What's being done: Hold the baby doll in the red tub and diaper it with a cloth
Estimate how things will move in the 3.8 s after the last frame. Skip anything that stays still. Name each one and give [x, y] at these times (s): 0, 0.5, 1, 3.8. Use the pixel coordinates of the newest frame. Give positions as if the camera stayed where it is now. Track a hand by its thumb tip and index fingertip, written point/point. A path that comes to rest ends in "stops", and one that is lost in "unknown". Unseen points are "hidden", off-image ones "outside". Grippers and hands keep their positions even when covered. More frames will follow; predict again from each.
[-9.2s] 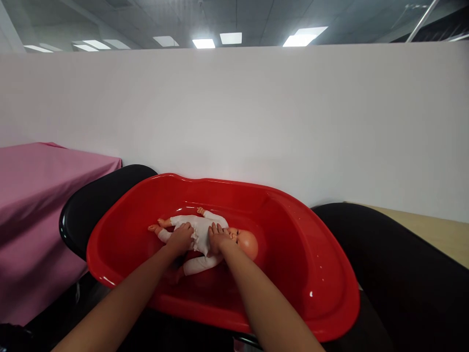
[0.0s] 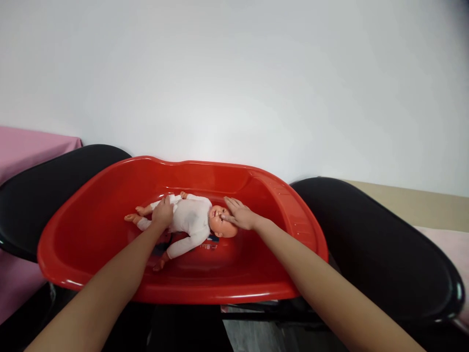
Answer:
white patterned cloth: [168, 207] [186, 211] hidden hidden
left hand: [173, 204]/[171, 197] [196, 213]/[198, 202] unknown
right hand: [220, 216]/[224, 199] [221, 213]/[225, 200] [221, 214]/[227, 202] [223, 235]/[220, 210]

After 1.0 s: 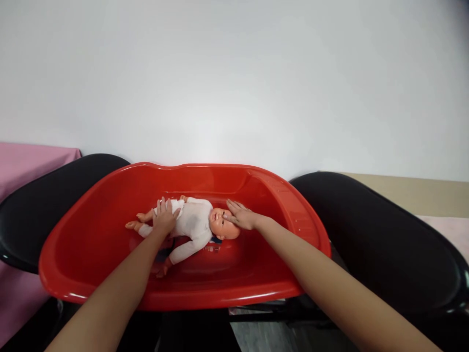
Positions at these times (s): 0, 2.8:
right hand: [221, 215]/[226, 202] [224, 236]/[221, 211]

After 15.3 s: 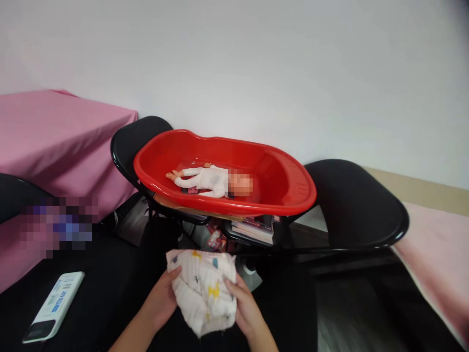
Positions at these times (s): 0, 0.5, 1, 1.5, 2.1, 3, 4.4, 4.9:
white patterned cloth: [204, 288] [206, 282] [205, 268] [219, 253] [218, 255] [219, 265] [216, 265] [215, 263]
left hand: [185, 268]/[187, 260] [182, 297]/[187, 257] [184, 260]/[178, 241] [195, 245]/[201, 241] [196, 245]/[197, 245] [217, 256]/[214, 258] unknown
right hand: [226, 280]/[220, 266] [231, 278]/[238, 258] [232, 272]/[233, 254] [241, 260]/[238, 255] [243, 257]/[240, 255] [224, 257]/[223, 263] [225, 268]/[217, 263] [224, 266]/[217, 261]

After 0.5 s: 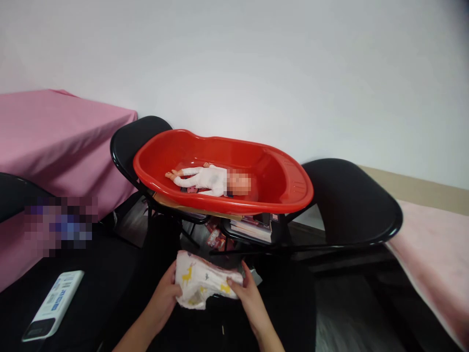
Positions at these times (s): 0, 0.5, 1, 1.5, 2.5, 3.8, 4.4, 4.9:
white patterned cloth: [205, 280] [204, 266] [218, 251] [217, 253] [219, 263] [216, 263] stops
left hand: [182, 294]/[187, 255] [183, 258]/[177, 239] [195, 243]/[201, 239] [196, 243]/[196, 243] [217, 255]/[214, 256] unknown
right hand: [231, 276]/[237, 256] [232, 270]/[232, 252] [240, 258]/[237, 253] [243, 255]/[240, 254] [224, 255]/[222, 261] [224, 266]/[217, 261] [224, 264]/[216, 259] [227, 266]/[219, 260]

